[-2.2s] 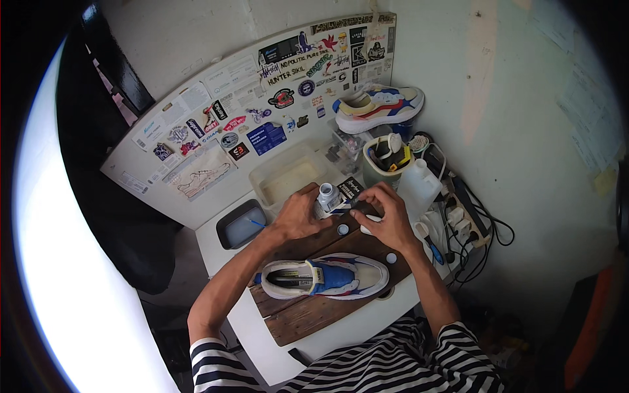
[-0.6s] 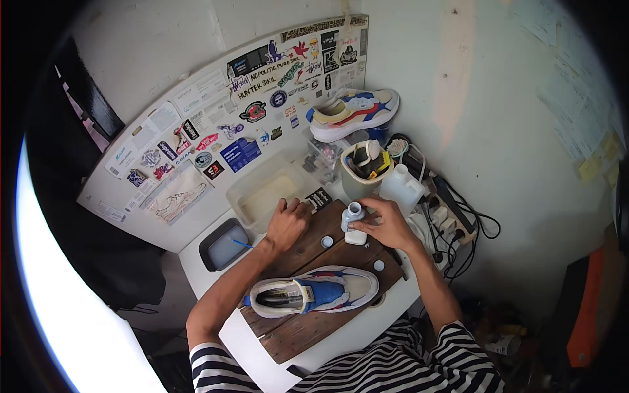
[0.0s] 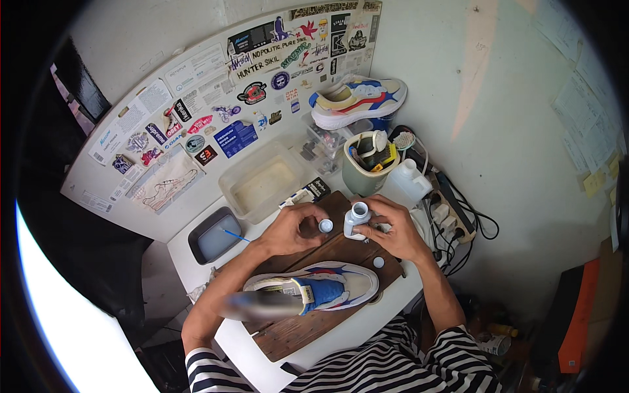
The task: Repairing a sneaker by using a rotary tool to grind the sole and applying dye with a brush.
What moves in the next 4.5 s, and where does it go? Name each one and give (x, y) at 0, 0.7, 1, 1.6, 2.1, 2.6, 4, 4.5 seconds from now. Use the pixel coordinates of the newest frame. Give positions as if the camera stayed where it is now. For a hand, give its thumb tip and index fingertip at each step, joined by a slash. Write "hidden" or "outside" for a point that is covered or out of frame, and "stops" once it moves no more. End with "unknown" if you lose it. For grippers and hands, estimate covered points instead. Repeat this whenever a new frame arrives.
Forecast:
small light-blue paint bottle: (356, 221) (392, 241) (388, 254) (449, 255) (437, 257) (387, 241) (405, 238) (409, 234)
small white bottle cap: (325, 226) (315, 240) hidden hidden hidden (313, 241) (382, 239) (387, 236)
white earbuds case: (356, 231) (356, 231) (358, 230) (416, 256) (423, 245) (411, 249) stops
left hand: (319, 241)/(325, 222) (317, 250)/(322, 225) (341, 243)/(357, 219) (384, 262)/(405, 247) (385, 254)/(407, 242) (302, 254)/(314, 229) (377, 252)/(382, 233) (382, 250)/(383, 231)
right hand: (358, 230)/(355, 206) (389, 251)/(392, 227) (388, 262)/(391, 239) (444, 263)/(453, 245) (431, 265)/(440, 245) (385, 251)/(392, 229) (400, 251)/(402, 225) (409, 248)/(407, 223)

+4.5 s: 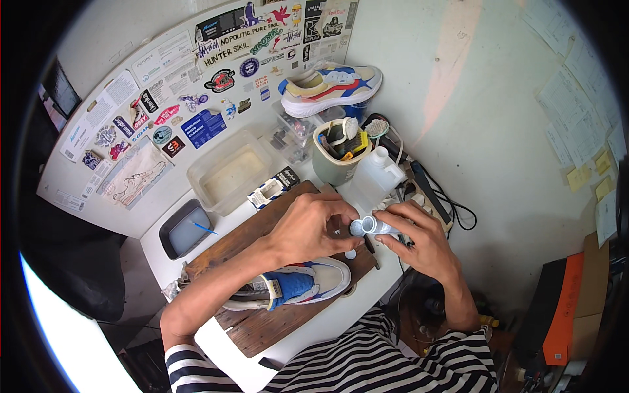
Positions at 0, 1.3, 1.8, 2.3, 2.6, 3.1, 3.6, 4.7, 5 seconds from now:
small light-blue paint bottle: (380, 226) (387, 223) (387, 223) (388, 222) (389, 222) (391, 219) (381, 214) (353, 210) (342, 209)
small white bottle cap: (357, 228) (364, 226) (365, 226) (365, 225) (367, 226) (366, 223) (360, 215) (328, 205) (300, 212)
left hand: (352, 242)/(353, 223) (362, 239)/(361, 222) (363, 239)/(362, 220) (361, 239)/(364, 219) (363, 240)/(365, 219) (364, 236)/(363, 216) (353, 230)/(355, 212) (327, 221)/(328, 200) (294, 225)/(297, 208)
right hand: (381, 240)/(378, 214) (393, 235)/(387, 212) (393, 235)/(386, 212) (395, 235)/(388, 212) (395, 235)/(388, 212) (390, 233)/(387, 207) (377, 230)/(380, 203) (352, 219)/(355, 196) (342, 218)/(345, 194)

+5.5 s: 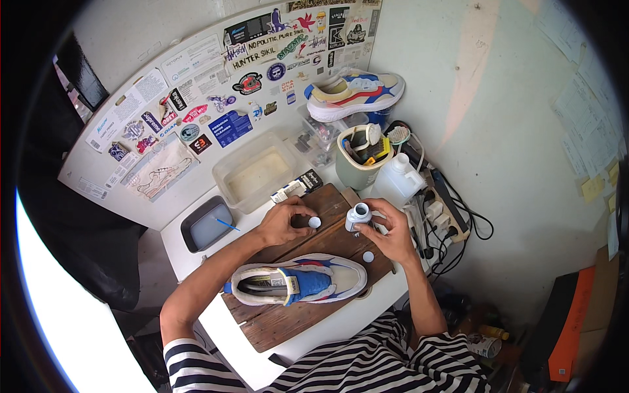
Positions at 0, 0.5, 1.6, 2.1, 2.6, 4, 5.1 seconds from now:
small light-blue paint bottle: (358, 217) (354, 217) (330, 200) stops
small white bottle cap: (314, 222) (316, 222) (301, 217) (305, 217) (300, 219) (306, 222) (306, 222)
crumpled stained white rag: (196, 280) (196, 280) (196, 280) (196, 280) (196, 280) (196, 280) (178, 263)
left hand: (309, 234)/(314, 217) (307, 227)/(313, 196) (293, 226)/(304, 193) (296, 229)/(307, 195) (291, 230)/(301, 195) (278, 232)/(285, 198) (181, 275)/(171, 272)
right hand: (357, 227)/(361, 202) (354, 226)/(356, 203) (329, 209)/(331, 186) (332, 211)/(334, 184) (400, 236)/(401, 223) (411, 249)/(413, 238) (366, 255)/(365, 240)

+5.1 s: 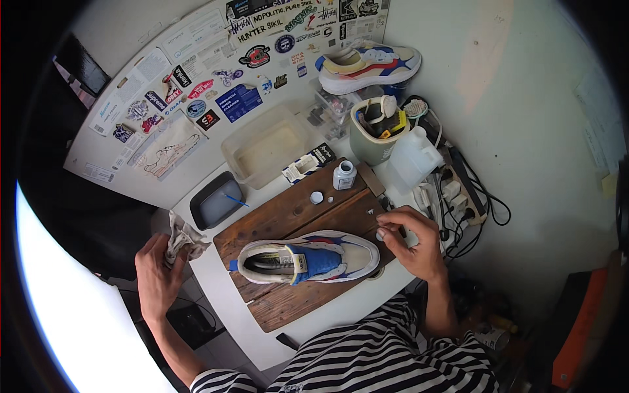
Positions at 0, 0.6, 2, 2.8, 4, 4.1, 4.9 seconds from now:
small white bottle cap: (316, 197) hidden (302, 184) (311, 205) (305, 212) stops
crumpled stained white rag: (183, 241) (405, 186) (326, 205) (321, 213) stops
left hand: (186, 253)/(176, 250) (353, 218)/(368, 177) (291, 196)/(304, 153) (304, 216)/(315, 176) (303, 221)/(307, 200) (302, 221)/(306, 202) (302, 228)/(303, 210)
right hand: (379, 233)/(379, 217) (415, 211)/(414, 195) (342, 209)/(339, 198) (331, 221)/(326, 205) stops

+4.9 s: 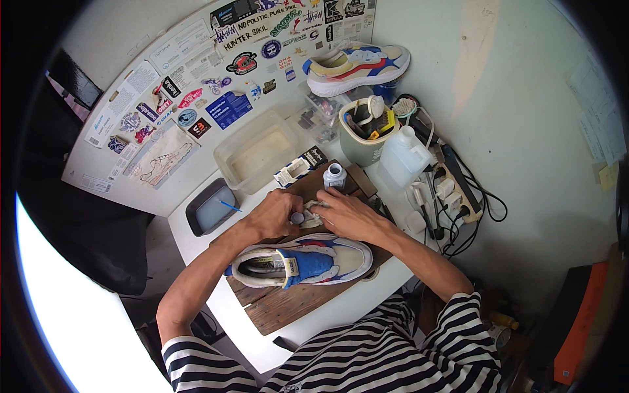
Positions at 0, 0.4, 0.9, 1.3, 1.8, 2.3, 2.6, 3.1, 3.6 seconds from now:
small white bottle cap: (297, 218) (292, 220) (296, 206) (298, 206) (296, 204) stops
left hand: (295, 231)/(296, 214) (289, 232)/(293, 214) (291, 220)/(293, 200) (295, 219)/(294, 203) (296, 217)/(292, 202) (298, 215)/(290, 202) stops
right hand: (328, 220)/(319, 212) (326, 220)/(316, 209) (314, 207)/(311, 201) (309, 207)/(305, 202) (310, 207)/(305, 197) stops

